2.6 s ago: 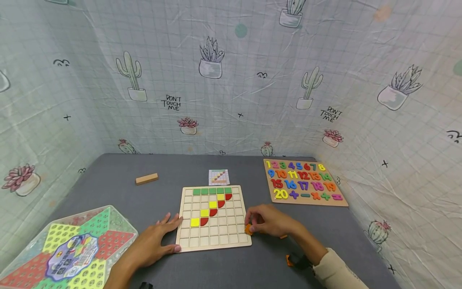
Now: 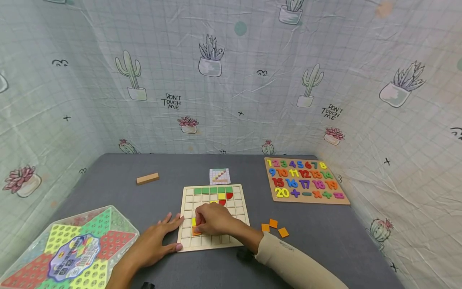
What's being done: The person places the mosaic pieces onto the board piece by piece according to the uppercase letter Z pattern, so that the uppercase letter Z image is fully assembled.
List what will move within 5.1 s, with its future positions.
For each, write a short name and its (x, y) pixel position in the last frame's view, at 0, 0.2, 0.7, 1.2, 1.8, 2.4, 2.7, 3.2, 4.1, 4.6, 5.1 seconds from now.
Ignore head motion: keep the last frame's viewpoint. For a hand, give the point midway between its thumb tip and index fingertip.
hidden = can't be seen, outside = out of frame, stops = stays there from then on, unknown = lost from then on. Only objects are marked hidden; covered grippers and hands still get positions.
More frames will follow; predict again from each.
orange square mosaic tile: (265, 228) (265, 228) (265, 228) (265, 228) (265, 228) (265, 228) (265, 228) (264, 228) (260, 233) (250, 227) (232, 226)
right hand: (195, 230) (195, 230) (199, 227) (224, 221) (248, 220) (262, 219) (267, 222) (265, 228) (259, 234) (249, 226) (230, 224)

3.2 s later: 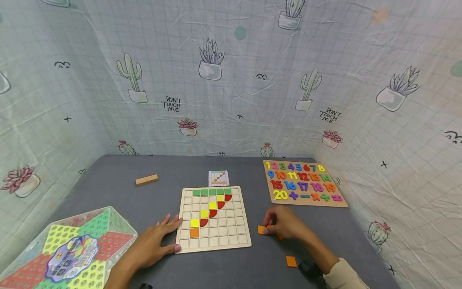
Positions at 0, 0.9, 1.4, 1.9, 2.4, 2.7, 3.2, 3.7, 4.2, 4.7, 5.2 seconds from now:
orange square mosaic tile: (262, 230) (258, 235) (248, 229) (230, 227) (216, 230) (215, 234) (213, 235) (209, 236) (204, 233) stops
right hand: (263, 230) (258, 235) (248, 227) (229, 225) (216, 230) (213, 232) (211, 234) (208, 234) (203, 230) (202, 230) (201, 233)

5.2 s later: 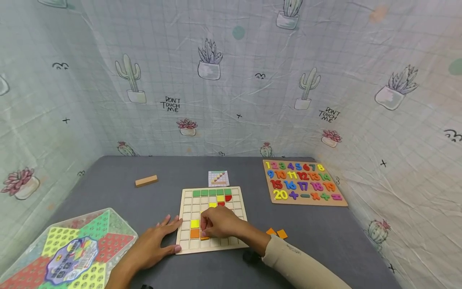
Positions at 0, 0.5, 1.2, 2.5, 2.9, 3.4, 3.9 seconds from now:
orange square mosaic tile: (271, 233) (271, 233) (271, 233) (271, 233) (270, 234) (248, 229) (223, 227)
right hand: (201, 234) (202, 232) (207, 233) (266, 233) (268, 235) (246, 229) (223, 226)

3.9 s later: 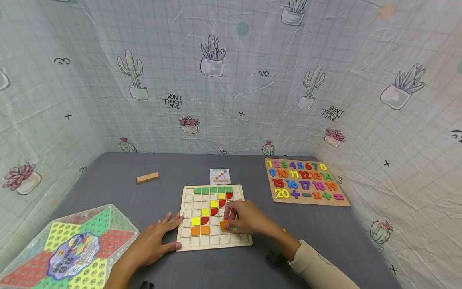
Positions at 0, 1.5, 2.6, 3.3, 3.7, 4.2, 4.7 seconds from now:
orange square mosaic tile: (224, 226) (214, 230) stops
orange square mosaic tile: hidden hidden (282, 233) (264, 232) (239, 229) (230, 227) (224, 229)
right hand: (224, 225) (231, 226) (280, 234) (258, 231) (239, 228) (229, 224) (224, 228)

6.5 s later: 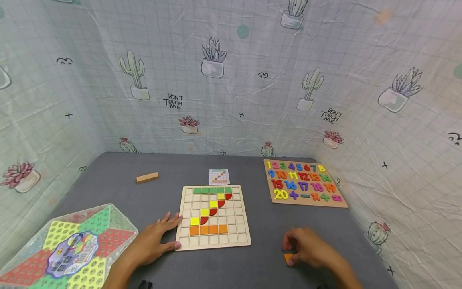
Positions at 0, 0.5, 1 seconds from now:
orange square mosaic tile: (289, 258) (275, 251) (244, 232)
right hand: (285, 260) (269, 252) (244, 229)

